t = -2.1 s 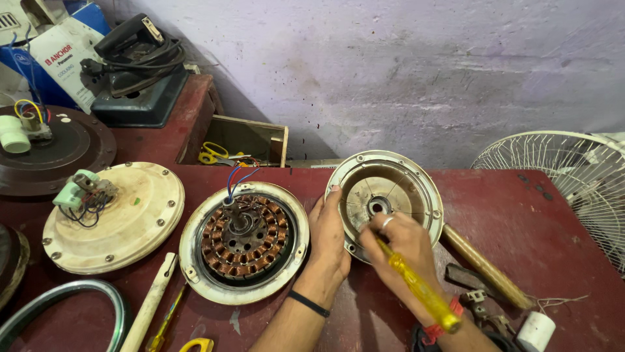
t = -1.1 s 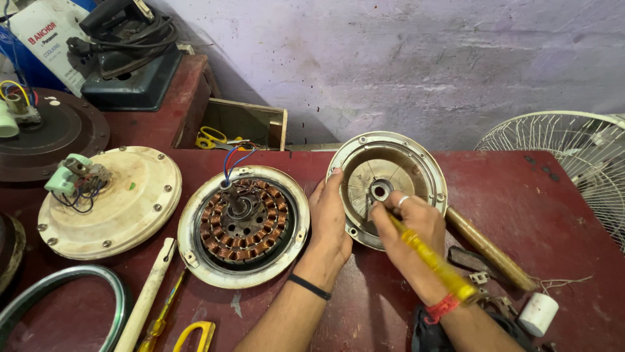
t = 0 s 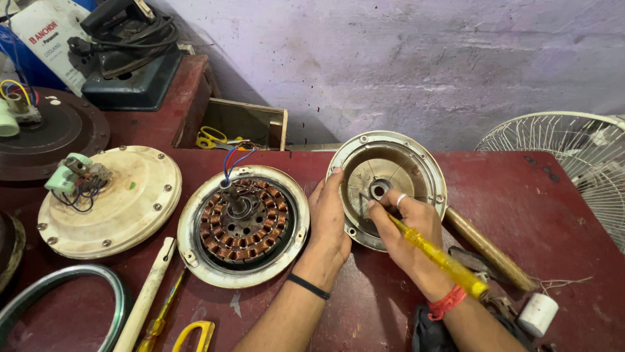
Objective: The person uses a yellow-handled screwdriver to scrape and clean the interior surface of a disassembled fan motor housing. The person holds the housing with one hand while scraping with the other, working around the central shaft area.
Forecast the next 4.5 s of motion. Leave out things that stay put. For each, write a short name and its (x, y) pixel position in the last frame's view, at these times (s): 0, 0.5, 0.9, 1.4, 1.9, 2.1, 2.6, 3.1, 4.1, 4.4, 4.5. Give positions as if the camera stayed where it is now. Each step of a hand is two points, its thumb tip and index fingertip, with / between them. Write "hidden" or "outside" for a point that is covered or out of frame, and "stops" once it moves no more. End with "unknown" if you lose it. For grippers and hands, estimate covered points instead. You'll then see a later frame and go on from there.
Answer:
yellow-handled screwdriver: (432, 251) (466, 268) (404, 279) (438, 260) (578, 208) (528, 301) outside stops
dark grey cloth: (434, 333) (434, 333) (434, 333) (434, 333) (434, 333) (434, 333) (434, 333) (403, 345) (381, 280) (434, 311) outside
right hand: (375, 204)/(378, 211) (442, 175)/(437, 163) (374, 224)/(362, 209) (403, 189)/(395, 180) (455, 145)/(435, 165) (437, 251)/(431, 240) outside/(440, 301) (418, 271)/(413, 233) (367, 218)/(353, 207) (465, 279)/(445, 270) outside

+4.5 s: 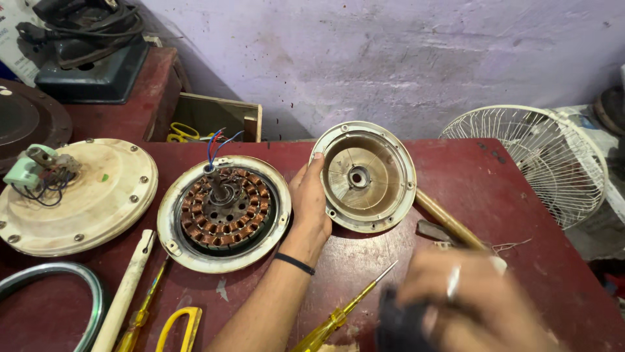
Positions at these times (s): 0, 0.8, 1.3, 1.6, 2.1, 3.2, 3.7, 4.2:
yellow-handled screwdriver: (335, 320) (335, 320) (335, 320) (335, 320) (426, 120) (433, 129) stops
dark grey cloth: (406, 323) (404, 341) (404, 341) (404, 341) (404, 341) hidden hidden hidden
right hand: (434, 325)/(423, 306) (519, 306)/(526, 303) (548, 284)/(539, 270) (400, 297)/(374, 276) (440, 178)/(431, 175) (373, 152)/(369, 154) (367, 157)/(373, 147) (364, 156)/(377, 153)

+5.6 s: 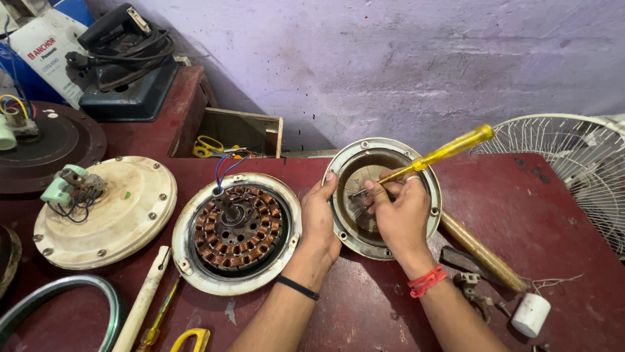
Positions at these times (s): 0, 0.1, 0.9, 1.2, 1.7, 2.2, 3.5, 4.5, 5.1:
round metal fan motor housing cover: (381, 198) (380, 198) (380, 198) (380, 199) (383, 200) (382, 199) (366, 180) (363, 182) (361, 182)
yellow-handled screwdriver: (430, 158) (440, 161) (427, 159) (435, 161) (419, 152) (412, 145) (399, 264) (405, 248) (397, 249)
left hand: (330, 174)/(347, 170) (329, 175)/(346, 169) (329, 174)/(346, 170) (328, 175)/(347, 171) (329, 176)/(348, 173) (330, 175)/(348, 172) (313, 175)/(340, 165) stops
right hand: (373, 180)/(385, 176) (374, 180)/(386, 176) (369, 181)/(382, 178) (370, 179)/(384, 178) (364, 178)/(374, 172) (365, 179)/(374, 174) (357, 213)/(363, 211) (354, 204)/(358, 204) (350, 204)/(354, 202)

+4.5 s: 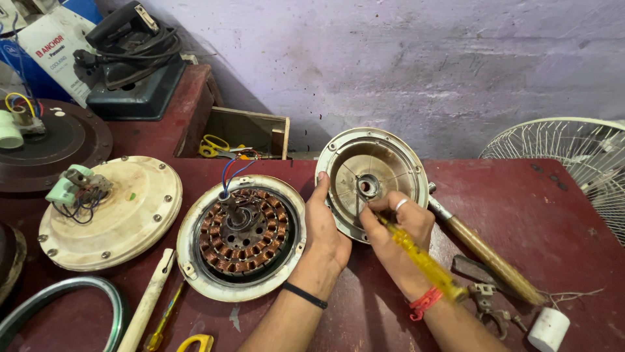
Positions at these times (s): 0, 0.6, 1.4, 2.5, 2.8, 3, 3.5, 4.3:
left hand: (320, 174)/(347, 170) (322, 176)/(346, 171) (321, 177)/(339, 176) (322, 174)/(348, 169) (323, 175)/(343, 172) (323, 177)/(333, 179) (322, 176)/(341, 174) (322, 179)/(346, 172)

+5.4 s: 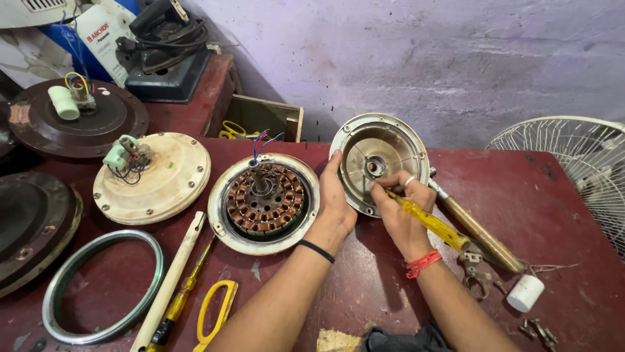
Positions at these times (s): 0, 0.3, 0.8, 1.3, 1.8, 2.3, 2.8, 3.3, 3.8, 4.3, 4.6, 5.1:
yellow-handled screwdriver: (423, 217) (417, 217) (413, 216) (410, 219) (409, 220) (415, 217) (421, 215) (420, 215) (416, 213) stops

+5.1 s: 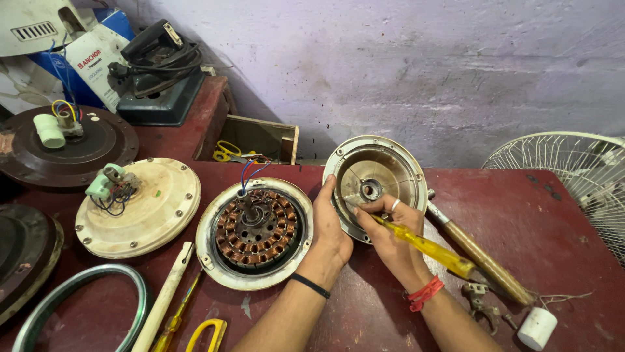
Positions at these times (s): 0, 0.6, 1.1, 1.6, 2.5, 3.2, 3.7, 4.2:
yellow-handled screwdriver: (416, 241) (413, 246) (416, 248) (421, 241) (413, 246) (423, 235) (430, 226) (421, 242)

